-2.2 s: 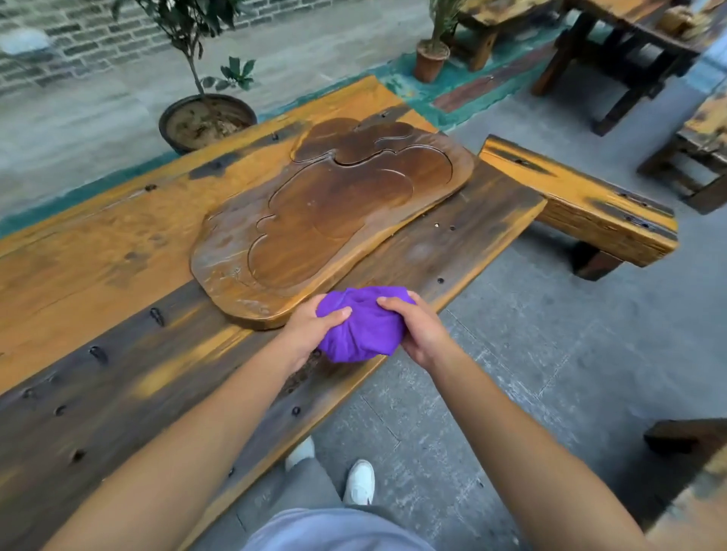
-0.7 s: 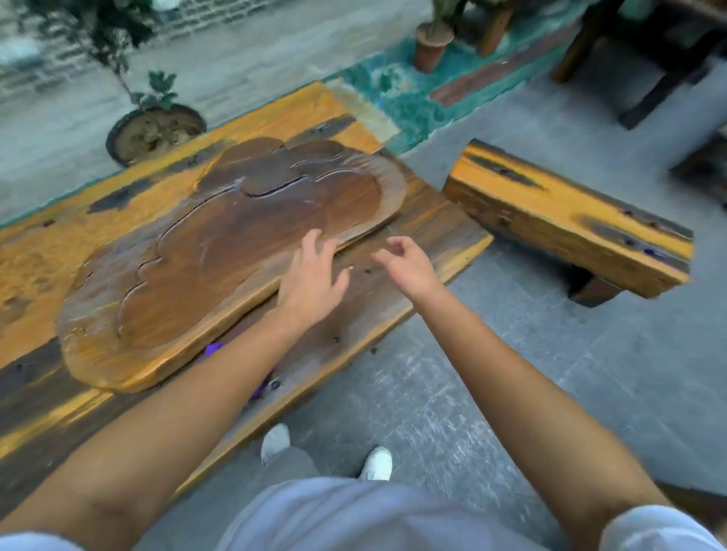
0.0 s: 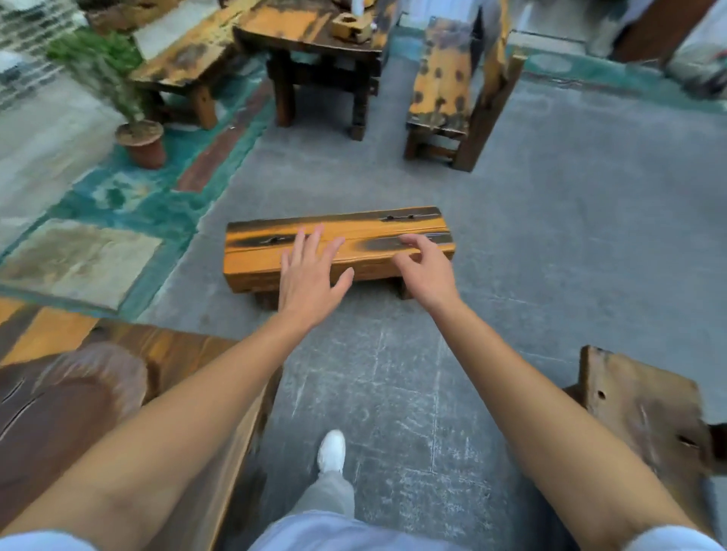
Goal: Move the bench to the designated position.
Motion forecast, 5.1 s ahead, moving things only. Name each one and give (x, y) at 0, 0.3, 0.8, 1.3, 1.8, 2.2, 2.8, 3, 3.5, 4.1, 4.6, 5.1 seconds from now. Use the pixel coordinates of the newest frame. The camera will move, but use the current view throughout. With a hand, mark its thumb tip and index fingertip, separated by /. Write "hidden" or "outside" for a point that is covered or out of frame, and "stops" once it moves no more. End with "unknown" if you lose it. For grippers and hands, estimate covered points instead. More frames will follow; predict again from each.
low orange and black wooden bench: (343, 247) (343, 247) (343, 247) (343, 247) (343, 247) (343, 247) (353, 231) (362, 234) (380, 235) (382, 252) (384, 254) (532, 274)
left hand: (351, 269)/(342, 237) (421, 201)/(417, 175) (485, 153)/(476, 136) (460, 123)/(448, 111) (409, 124)/(391, 123) (431, 155)/(421, 166) (421, 210)/(426, 223) (421, 214)/(428, 223) (428, 224)/(432, 231) (444, 259)/(445, 267) (447, 273)/(447, 282) (487, 252)/(495, 269)
right hand: (398, 255)/(402, 238) (484, 211)/(496, 190) (535, 153)/(538, 140) (488, 109)/(480, 96) (429, 107)/(410, 103) (422, 125)/(406, 129) (408, 212)/(405, 221) (405, 218)/(404, 225) (408, 225)/(405, 231) (422, 256)/(416, 263) (427, 268)/(418, 277) (452, 244)/(437, 254)

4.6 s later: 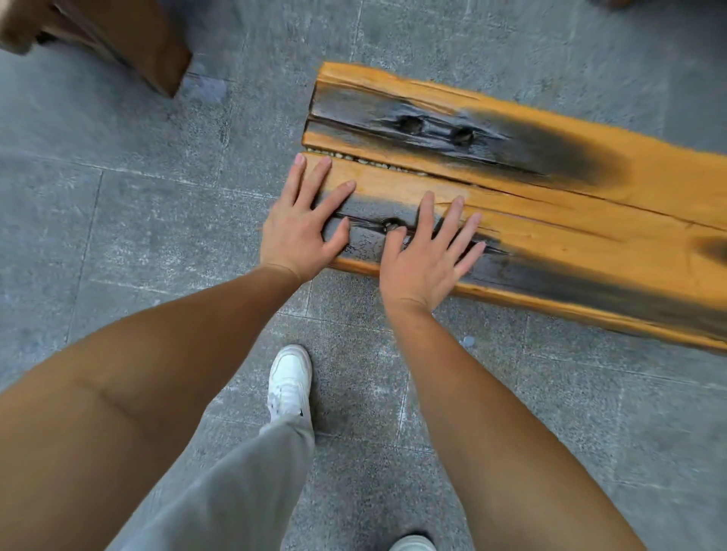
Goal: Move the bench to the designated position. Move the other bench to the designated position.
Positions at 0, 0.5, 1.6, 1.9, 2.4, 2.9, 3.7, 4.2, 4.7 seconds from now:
low orange and black wooden bench: (585, 210) (421, 100) stops
left hand: (343, 218)/(349, 185) (243, 52)/outside unknown
right hand: (405, 229)/(433, 197) (421, 102)/(468, 97) unknown

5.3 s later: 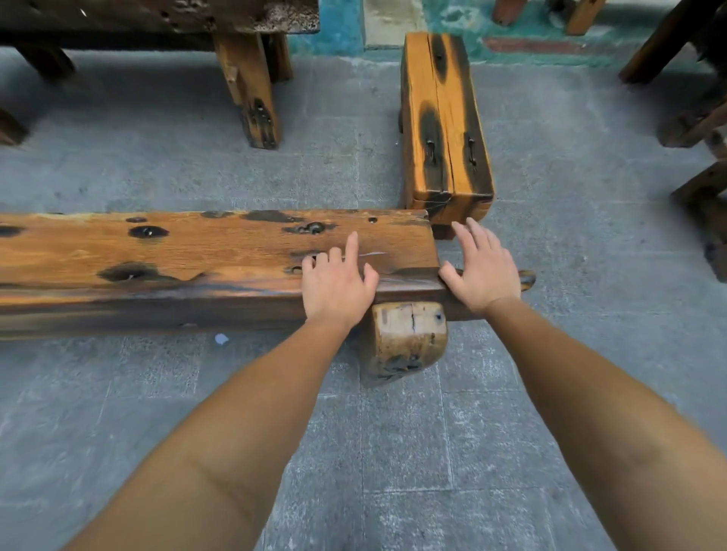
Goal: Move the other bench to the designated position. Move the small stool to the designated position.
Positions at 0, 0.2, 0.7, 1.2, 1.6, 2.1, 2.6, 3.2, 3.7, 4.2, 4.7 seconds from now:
long wooden bench with backrest: (170, 270) (162, 269) (214, 283) stops
left hand: (363, 261)/(345, 230) (374, 254)/(349, 245) (143, 91)/(117, 45) outside unknown
right hand: (443, 256)/(456, 221) (436, 266)/(452, 233) (326, 69)/(351, 20) outside outside outside unknown

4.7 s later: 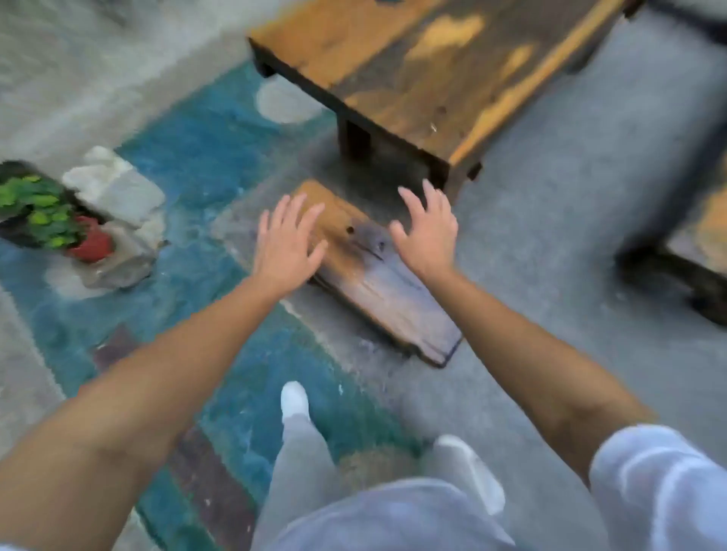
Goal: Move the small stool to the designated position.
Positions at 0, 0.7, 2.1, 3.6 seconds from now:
small worn wooden stool: (369, 270) (369, 270) (385, 290) (381, 279)
left hand: (322, 253)/(318, 216) (380, 297)/(394, 275) (404, 336)/(412, 321) (332, 252)/(337, 246)
right hand: (398, 235)/(406, 205) (411, 326)/(434, 316) (421, 351)/(435, 343) (333, 268)/(343, 259)

